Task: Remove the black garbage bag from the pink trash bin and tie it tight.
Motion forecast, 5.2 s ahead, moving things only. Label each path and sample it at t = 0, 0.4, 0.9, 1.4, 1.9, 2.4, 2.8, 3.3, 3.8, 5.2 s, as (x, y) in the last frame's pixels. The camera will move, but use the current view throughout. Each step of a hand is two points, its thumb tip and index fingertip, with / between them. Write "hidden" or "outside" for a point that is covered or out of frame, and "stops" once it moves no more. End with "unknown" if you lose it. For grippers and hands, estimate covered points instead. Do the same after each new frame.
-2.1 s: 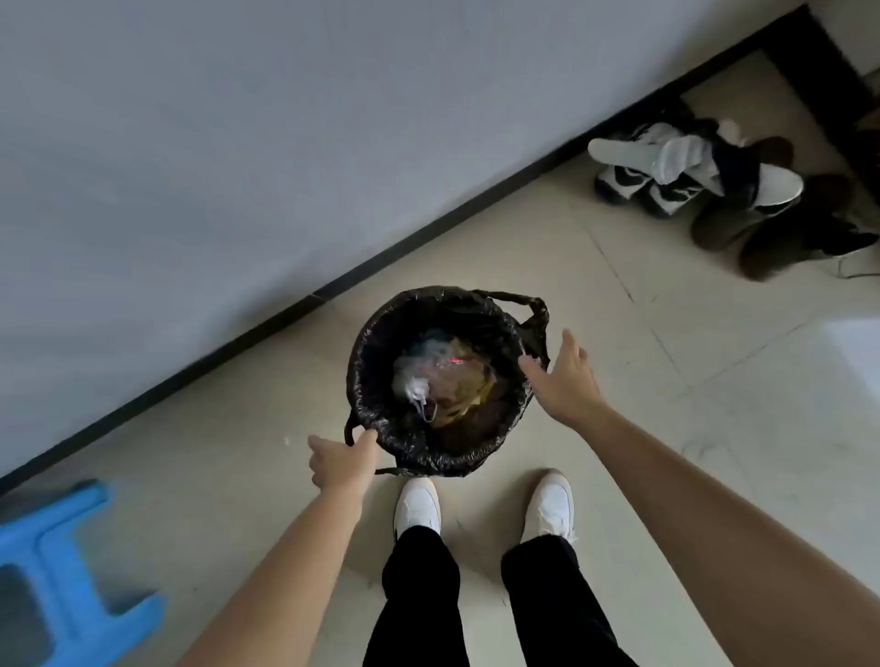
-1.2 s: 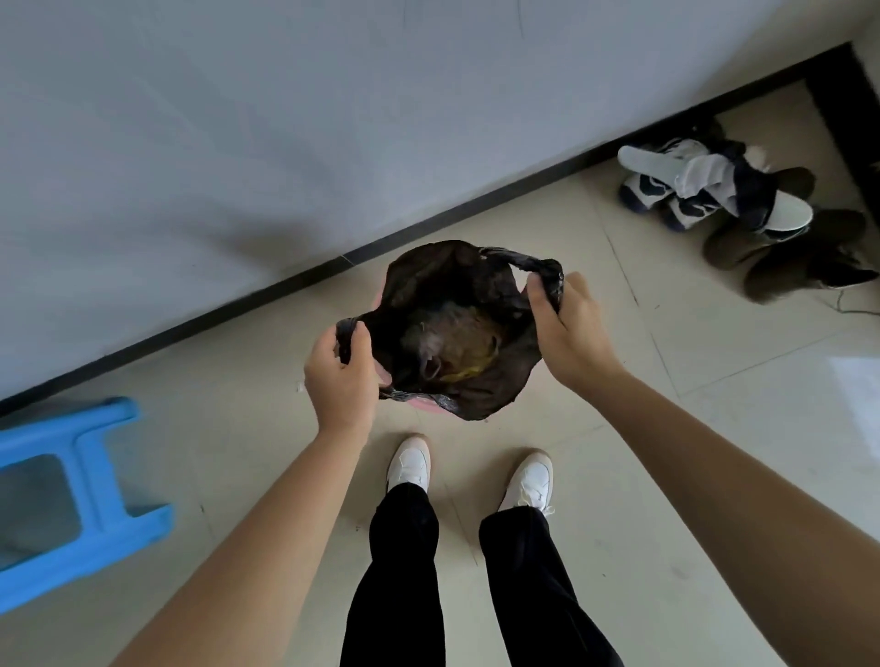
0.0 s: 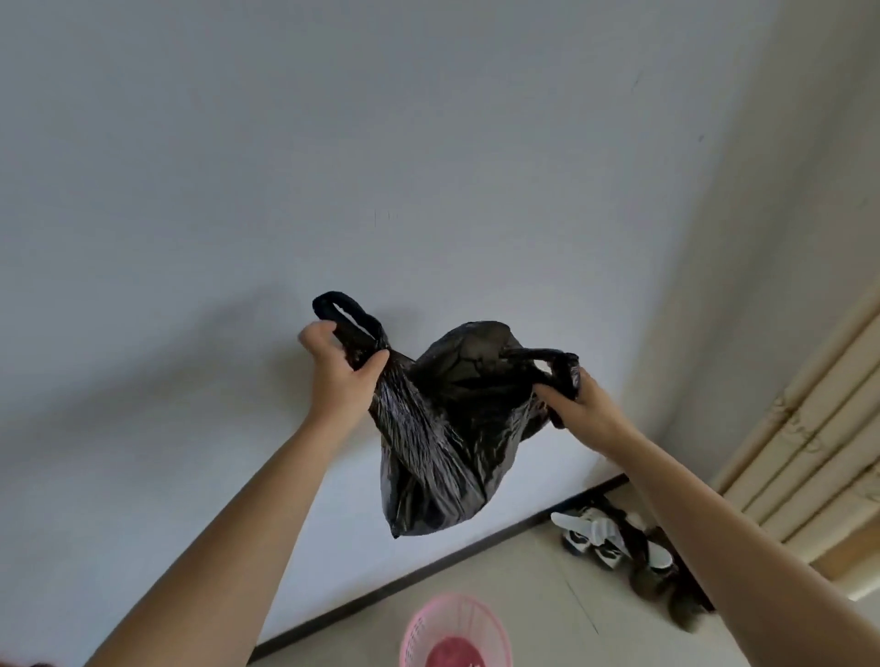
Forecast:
black garbage bag: (451, 429) (465, 463) (475, 452) (524, 489) (487, 473) (480, 497) (500, 472) (485, 484) (490, 516) (481, 469)
left hand: (379, 352)/(338, 324) (392, 307)/(400, 317) (440, 270)/(443, 309) (478, 394)/(468, 374) (492, 357)/(510, 394) (458, 363)/(489, 375) (459, 349)/(452, 383) (450, 340)/(449, 385) (430, 346)/(431, 383) (339, 375)/(350, 402)
right hand: (535, 387)/(535, 392) (521, 328)/(504, 333) (501, 432)/(492, 389) (539, 406)/(545, 417) (537, 394)/(516, 378) (512, 362)/(506, 368) (507, 442)/(511, 429) (520, 409)/(512, 407) (507, 462)/(500, 464) (603, 396)/(607, 426)

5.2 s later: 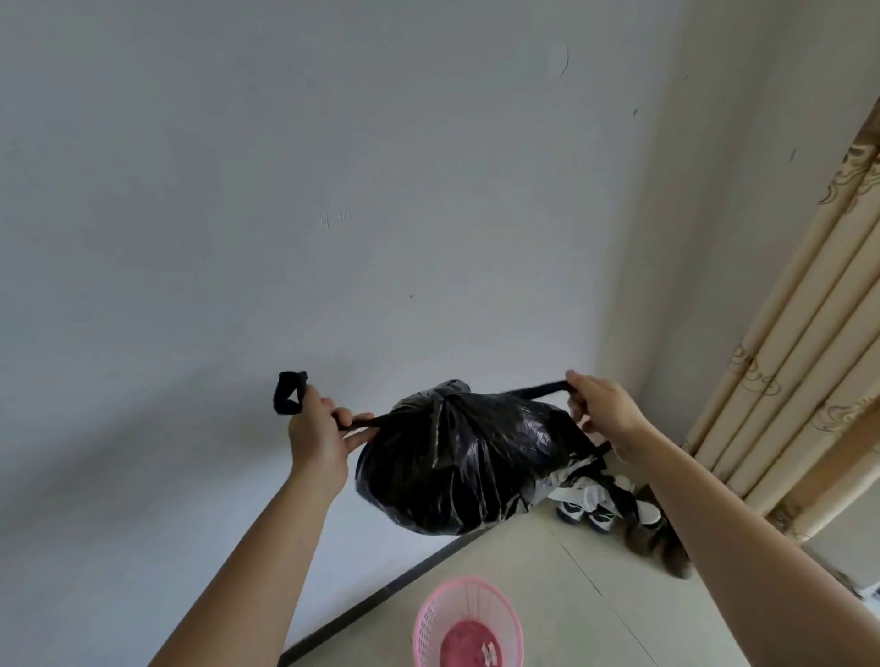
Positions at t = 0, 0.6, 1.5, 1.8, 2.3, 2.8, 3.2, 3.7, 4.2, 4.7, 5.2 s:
black garbage bag: (461, 458) (491, 471) (467, 503) (463, 515) (484, 521) (458, 541) (441, 498) (433, 474) (455, 485) (465, 472) (446, 495)
left hand: (311, 386)/(325, 411) (398, 396)/(406, 390) (461, 438)/(457, 422) (422, 412)/(436, 413) (448, 438)/(452, 424) (440, 413)/(456, 437) (376, 401)/(403, 416) (424, 436)/(387, 417) (396, 393)/(389, 394) (416, 377)/(408, 388) (410, 408)/(385, 393)
right hand: (567, 372)/(574, 400) (481, 366)/(478, 336) (458, 405)/(455, 408) (483, 400)/(478, 413) (468, 433)/(460, 437) (460, 391)/(452, 388) (480, 402)/(468, 405) (486, 452)/(477, 410) (454, 436)/(451, 422) (461, 429)/(453, 414) (449, 406)/(445, 395)

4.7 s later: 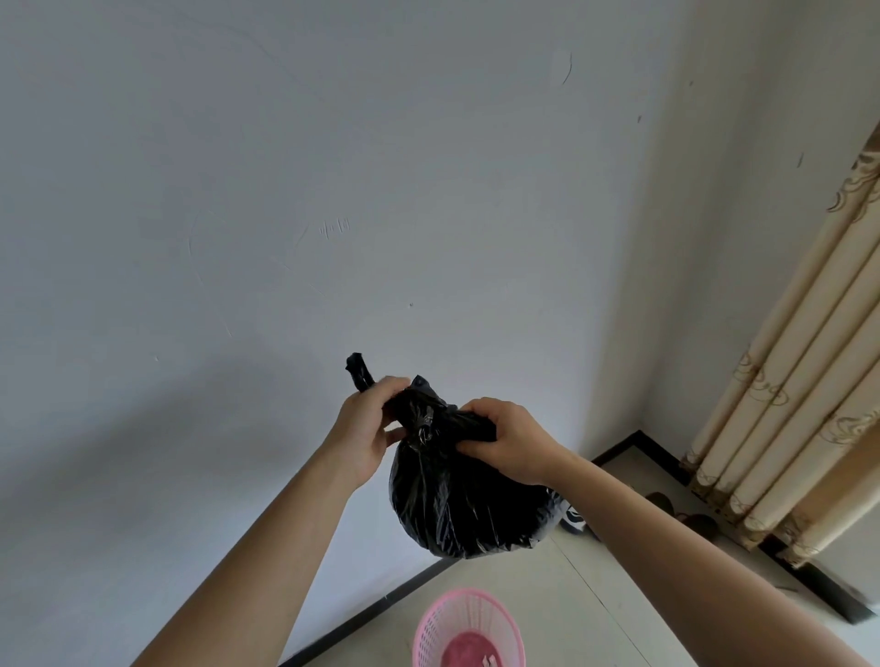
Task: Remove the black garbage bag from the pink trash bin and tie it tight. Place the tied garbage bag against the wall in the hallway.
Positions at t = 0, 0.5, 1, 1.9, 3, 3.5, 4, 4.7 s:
black garbage bag: (465, 488) (445, 512) (436, 532) (317, 628) hidden hidden hidden hidden
left hand: (415, 390)/(406, 402) (408, 421)/(383, 407) (403, 424)/(375, 415) (203, 624)/(164, 636) unknown
right hand: (461, 443)/(453, 427) (448, 421)/(445, 408) (452, 421)/(451, 427) (295, 558)/(318, 557) unknown

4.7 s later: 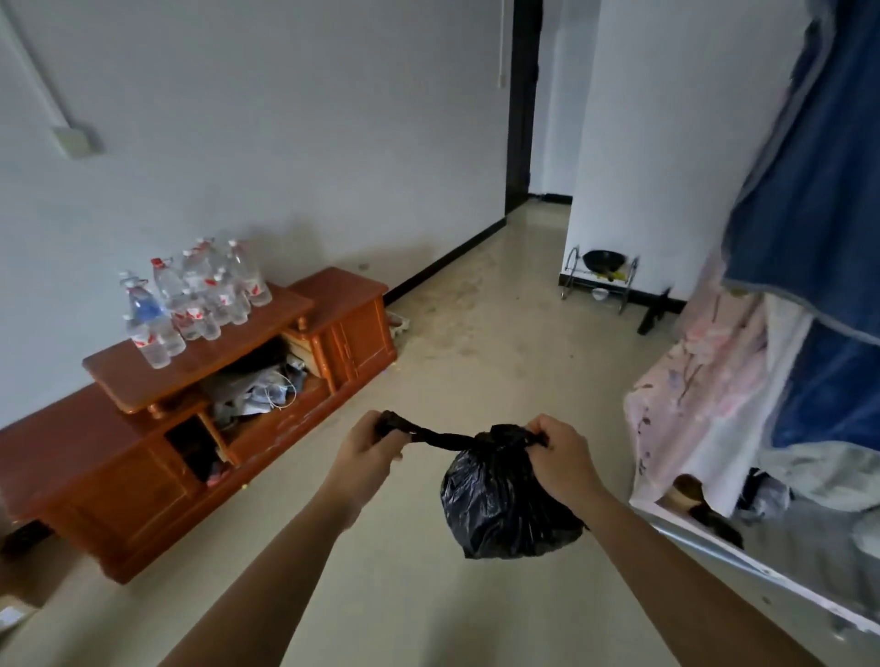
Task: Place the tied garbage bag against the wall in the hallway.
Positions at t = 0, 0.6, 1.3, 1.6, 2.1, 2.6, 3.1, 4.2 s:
black garbage bag: (506, 495) (497, 267) (513, 193) (502, 175) (506, 161) (503, 152) (498, 164) (492, 175)
left hand: (402, 438)/(405, 438) (455, 221)/(458, 223) (479, 169)/(480, 172) (477, 154)/(477, 153) (486, 139)/(485, 140) (486, 137)/(486, 138) (484, 159)/(485, 158) (476, 160)/(476, 165)
right hand: (533, 450)/(527, 454) (515, 251)/(513, 252) (520, 184)/(517, 183) (510, 170)/(508, 168) (510, 160)/(510, 159) (507, 152)/(507, 151) (503, 169)/(503, 169) (488, 166)/(489, 169)

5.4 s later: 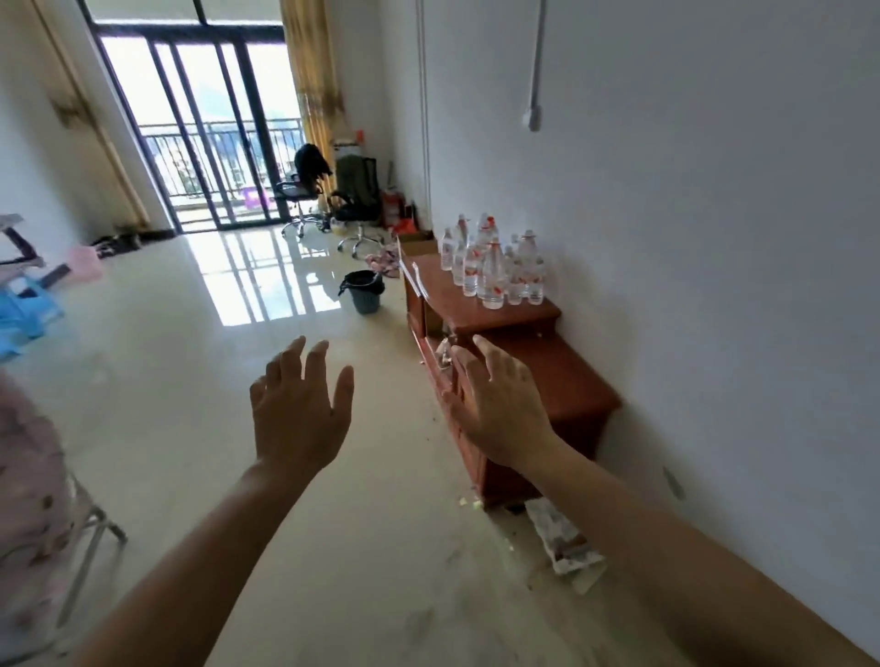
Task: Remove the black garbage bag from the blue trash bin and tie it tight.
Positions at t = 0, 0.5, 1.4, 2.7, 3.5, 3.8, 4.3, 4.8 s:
black garbage bag: (362, 283) (362, 283) (362, 283) (362, 283) (360, 283) (362, 281) (358, 256) (359, 256)
left hand: (347, 372)/(322, 350) (233, 247)/(221, 242) (261, 200)/(256, 196) (335, 200)/(332, 200) (343, 278)/(341, 288) (344, 279)/(346, 281) (348, 252)/(347, 253) (351, 250)/(350, 251)
right hand: (449, 390)/(461, 349) (300, 253)/(313, 234) (302, 207)/(312, 199) (361, 202)/(370, 207) (379, 279)/(377, 288) (377, 283)/(373, 281) (369, 258)/(367, 259) (365, 264)/(364, 261)

